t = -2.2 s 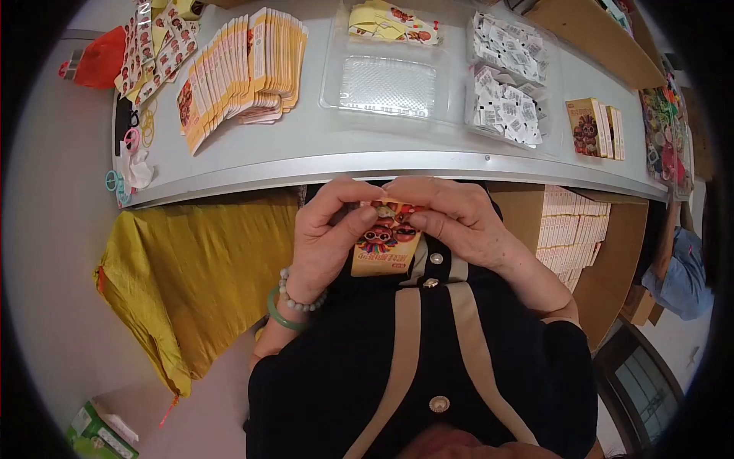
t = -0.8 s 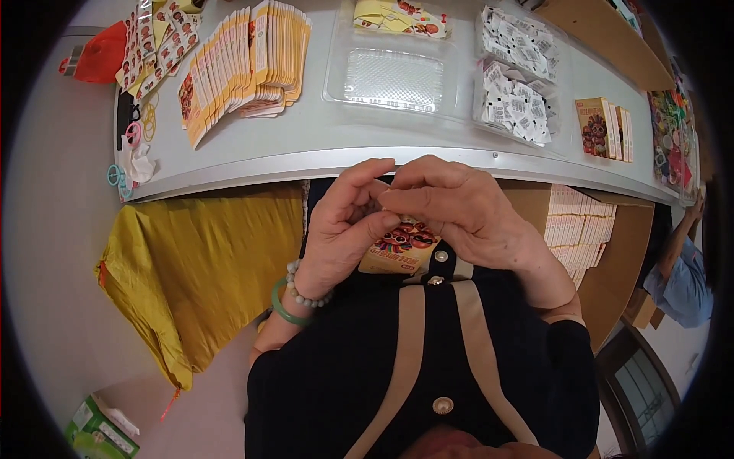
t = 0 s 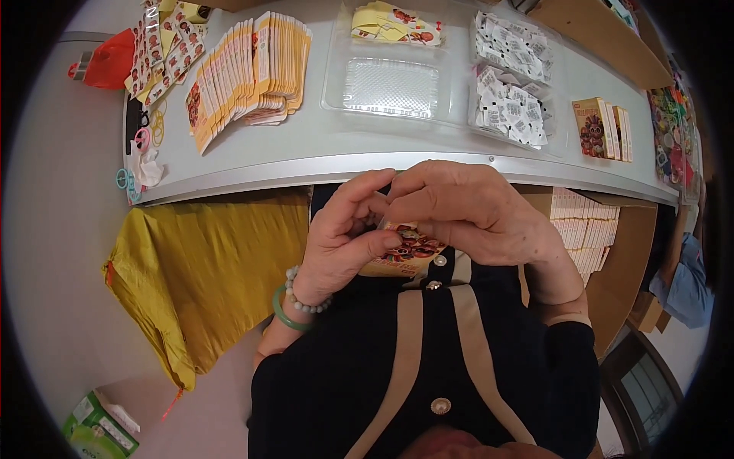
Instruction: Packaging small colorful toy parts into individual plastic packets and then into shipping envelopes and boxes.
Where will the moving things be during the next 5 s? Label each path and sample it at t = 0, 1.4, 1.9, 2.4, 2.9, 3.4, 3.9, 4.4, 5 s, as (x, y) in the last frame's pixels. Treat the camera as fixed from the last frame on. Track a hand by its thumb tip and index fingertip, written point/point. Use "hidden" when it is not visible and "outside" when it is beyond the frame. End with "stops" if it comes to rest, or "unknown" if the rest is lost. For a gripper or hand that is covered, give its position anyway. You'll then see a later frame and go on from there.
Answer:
orange printed carton: (404, 246) (371, 206) (421, 108) (397, 73) (419, 81) (433, 89) (407, 87) (408, 107) (398, 117)
shiny flower-shaped foil packet: hidden hidden hidden hidden hidden hidden outside (506, 2) (395, 111)
left hand: (397, 243)/(386, 169) (320, 150)/(335, 141) (416, 138)/(417, 104) (377, 80)/(374, 42) (426, 95)/(420, 54) (436, 107)/(430, 66) (410, 96)/(404, 71) (430, 128)/(425, 114) (402, 141)/(397, 101)
right hand: (425, 226)/(393, 217) (424, 184)/(395, 164) (445, 131)/(444, 107) outside outside outside outside (456, 86)/(434, 57) (511, 112)/(505, 102)

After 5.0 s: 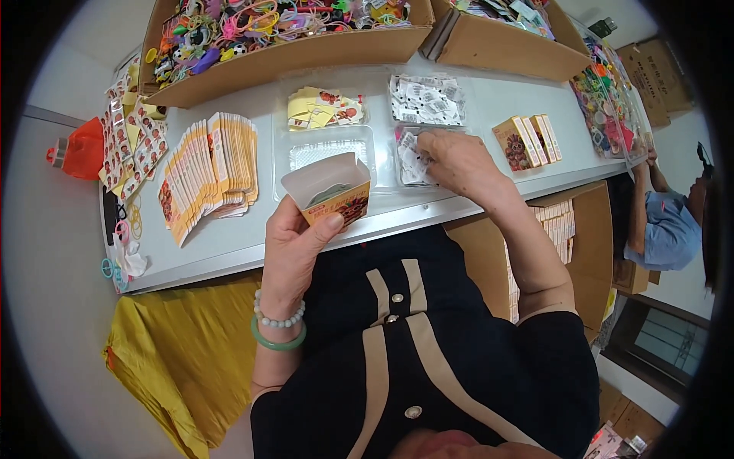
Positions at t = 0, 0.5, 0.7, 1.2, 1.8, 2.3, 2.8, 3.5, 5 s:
orange printed carton: (334, 197) (349, 205) (368, 208) (351, 214) (338, 227) (318, 235) (336, 238) (315, 155) (325, 148)
shiny flower-shaped foil packet: (330, 193) (344, 201) (362, 205) (346, 210) hidden hidden hidden hidden hidden
small white barcode sachet: (422, 149) (444, 142) (441, 152) hidden hidden hidden hidden hidden hidden
small pale plastic toy: hidden hidden hidden hidden hidden hidden hidden (320, 26) (345, 16)
left hand: (339, 218)/(331, 183) (353, 223)/(348, 194) (368, 227)/(366, 204) (356, 236)/(355, 207) (338, 237)/(325, 196) (323, 249)/(320, 213) (342, 251)/(339, 226) (310, 168)/(312, 140) (323, 156)/(324, 132)
right hand: (435, 158)/(429, 150) (450, 136)/(450, 136) (452, 148)/(451, 142) (378, 150)/(363, 139) (339, 112)/(339, 107) (345, 102)/(336, 98) (348, 217)/(327, 204) (323, 22)/(324, 14) (357, 11)/(365, 15)

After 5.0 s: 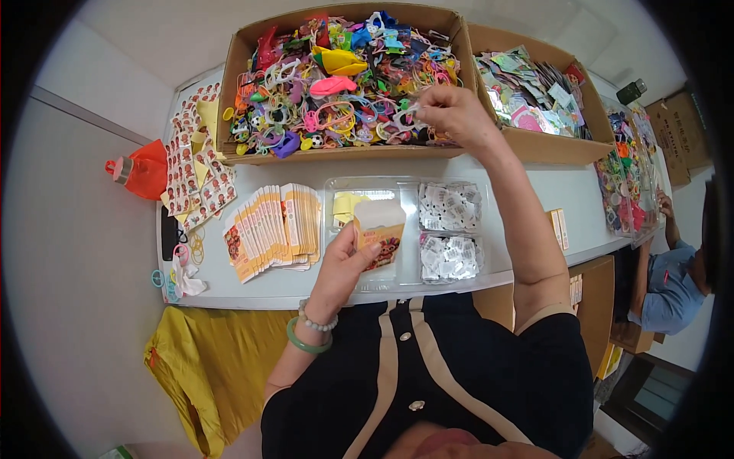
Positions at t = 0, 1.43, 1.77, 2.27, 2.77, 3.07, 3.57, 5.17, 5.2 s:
orange printed carton: (380, 236) (402, 236) (409, 239) (419, 247) (414, 300) (404, 310) (407, 313) (416, 309) (416, 309)
small pale plastic toy: (406, 118) hidden (406, 237) (415, 248) hidden hidden hidden hidden hidden
left hand: (378, 244)/(380, 221) (412, 251)/(415, 231) (409, 254)/(412, 227) (413, 262)/(417, 239) (399, 287)/(416, 275) (388, 293)/(402, 287) (398, 295)/(412, 291) (409, 303)/(415, 280) (408, 305)/(414, 280)
right hand: (416, 115)/(422, 118) (427, 241)/(414, 227) (435, 243)/(433, 229) (448, 237)/(436, 226) (429, 279)/(428, 280) (411, 294)/(410, 295) (421, 314)/(407, 296) (428, 295)/(422, 280) (428, 294)/(422, 280)

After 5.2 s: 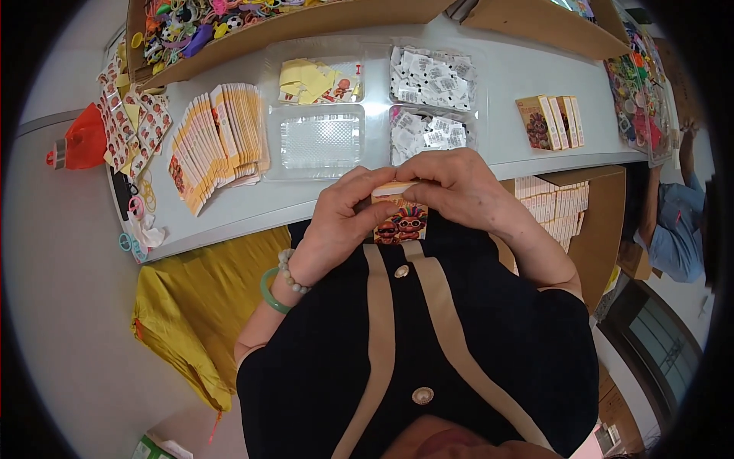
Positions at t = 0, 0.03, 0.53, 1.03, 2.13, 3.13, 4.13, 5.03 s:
orange printed carton: (399, 215) (399, 215) (401, 213) (401, 213) (396, 216) (406, 180) (529, 126) (529, 126)
orange printed carton: (180, 180) (180, 180) (180, 180) (180, 180) (180, 180) (180, 180) (184, 167) (330, 118)
left hand: (389, 207)/(395, 175) (389, 209)/(394, 176) (389, 216)/(387, 166) (388, 212)/(394, 172) (374, 195)/(383, 182) (353, 175)/(358, 149) (221, 173)/(179, 171) (354, 198)/(348, 179)
right hand: (413, 194)/(403, 176) (413, 194)/(403, 175) (408, 177)/(401, 171) (414, 185)/(404, 183) (409, 192)/(399, 183) (419, 194)/(417, 151) (502, 112)/(499, 100) (359, 131)/(342, 111)

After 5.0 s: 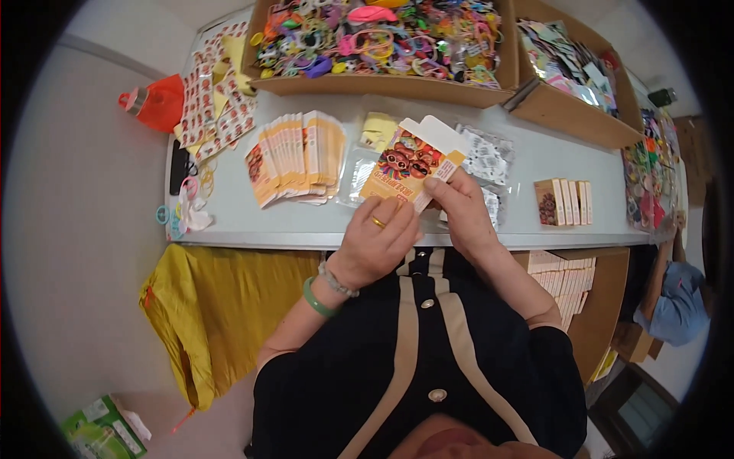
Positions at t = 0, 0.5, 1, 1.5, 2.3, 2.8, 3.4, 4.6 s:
orange printed carton: (411, 166) (412, 202) (416, 228) (409, 213) (433, 205) (421, 219) (419, 229) (434, 246)
left hand: (410, 234)/(411, 217) (403, 197)/(423, 183) (428, 246)/(436, 207) (410, 205)/(403, 199) (413, 212)/(421, 197) (400, 214)/(406, 208) (398, 235)/(392, 200) (413, 244)/(417, 226)
right hand: (429, 182)/(417, 164) (431, 205)/(440, 164) (435, 248)/(429, 232) (422, 220)/(422, 188) (427, 214)/(442, 174) (427, 229)/(432, 191) (431, 236)/(430, 196) (439, 235)/(436, 226)

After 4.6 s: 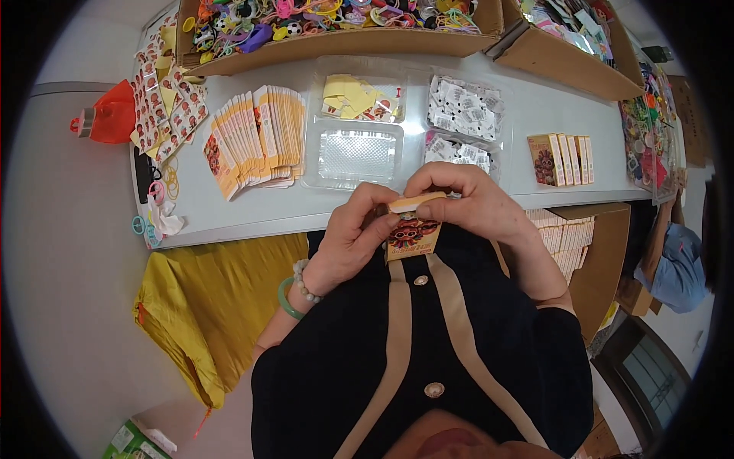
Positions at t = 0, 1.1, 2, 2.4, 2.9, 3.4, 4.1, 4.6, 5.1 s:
orange printed carton: (414, 227) (414, 227) (412, 232) (406, 228) (422, 161) (391, 141) (368, 137) (388, 145) (404, 166)
pink square packet: hidden hidden hidden hidden hidden hidden (538, 6) (515, 39) hidden
left hand: (392, 221)/(394, 200) (398, 218)/(398, 189) (404, 216)/(408, 207) (393, 204)/(401, 191) (382, 168)/(387, 137) (408, 151)/(404, 109) (379, 148)/(381, 112) (399, 157)/(394, 121) (419, 190)/(425, 152)
right hand: (420, 211)/(415, 201) (436, 207)/(416, 194) (432, 214)/(418, 200) (434, 209)/(421, 189) (438, 175)/(435, 149) (524, 15)/(520, 10) (556, 13)/(554, 9) (547, 37)/(542, 25) (446, 161)/(421, 142)

